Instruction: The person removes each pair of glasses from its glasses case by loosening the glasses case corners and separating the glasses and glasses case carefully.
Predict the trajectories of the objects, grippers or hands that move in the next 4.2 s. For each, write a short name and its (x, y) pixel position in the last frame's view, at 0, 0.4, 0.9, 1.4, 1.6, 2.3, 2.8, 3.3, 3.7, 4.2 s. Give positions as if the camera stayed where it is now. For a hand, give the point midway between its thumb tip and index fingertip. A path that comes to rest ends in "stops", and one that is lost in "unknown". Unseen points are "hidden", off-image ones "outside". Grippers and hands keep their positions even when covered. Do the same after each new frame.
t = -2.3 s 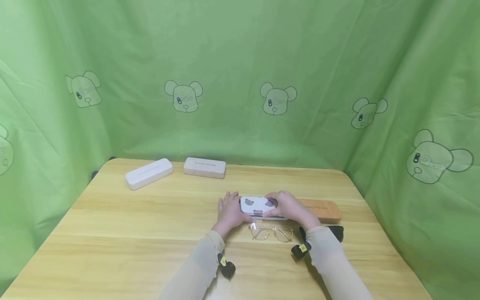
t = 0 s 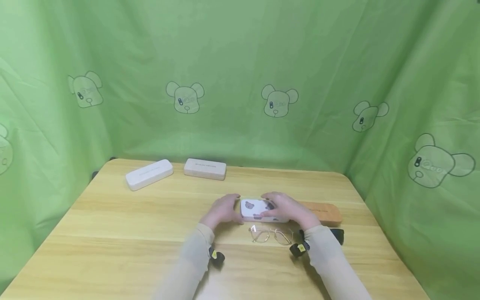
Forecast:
left hand: (254, 207) (239, 198) (221, 178) (214, 169) (212, 167) (207, 166) stops
right hand: (272, 204) (264, 193) (251, 178) (237, 168) (235, 166) (232, 169) (232, 173) (233, 172) stops

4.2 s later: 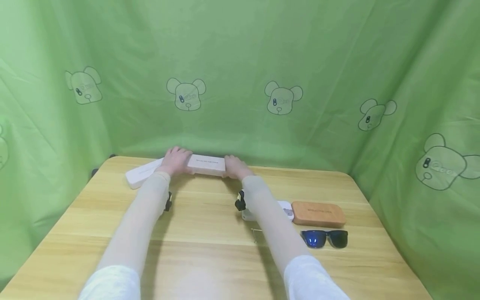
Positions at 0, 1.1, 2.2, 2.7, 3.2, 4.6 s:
pale pink glasses case: (205, 165) (205, 166) (207, 186) (209, 193) (211, 201) (214, 206)
left hand: (206, 162) (202, 164) (203, 183) (205, 190) (207, 197) (210, 204)
right hand: (236, 168) (238, 169) (240, 186) (242, 193) (243, 200) (243, 205)

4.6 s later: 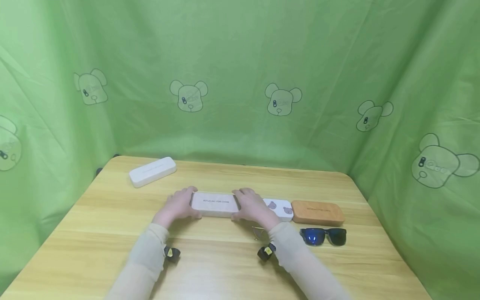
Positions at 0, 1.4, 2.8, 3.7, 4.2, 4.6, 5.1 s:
right hand: (244, 204) (230, 203) (231, 202) (232, 194) (234, 188) (235, 185) (233, 181)

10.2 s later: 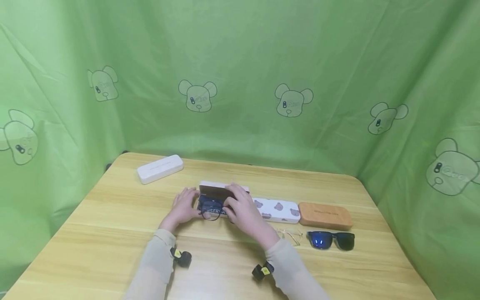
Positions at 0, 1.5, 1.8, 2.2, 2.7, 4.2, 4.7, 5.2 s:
black-framed eyeglasses: (223, 211) (224, 223) stops
right hand: (236, 207) (236, 218) (235, 218) (236, 219) (235, 216) (239, 192) (238, 186) (237, 178)

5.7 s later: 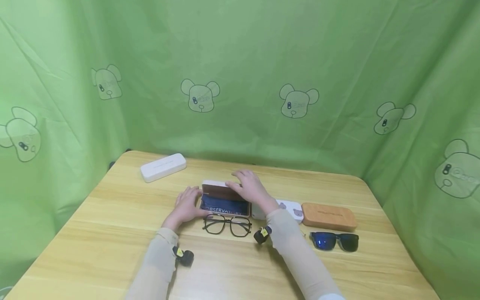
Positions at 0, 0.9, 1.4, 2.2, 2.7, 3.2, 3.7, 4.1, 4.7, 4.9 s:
right hand: (241, 177) (241, 180) (240, 183) (240, 189) (238, 197) (238, 201) stops

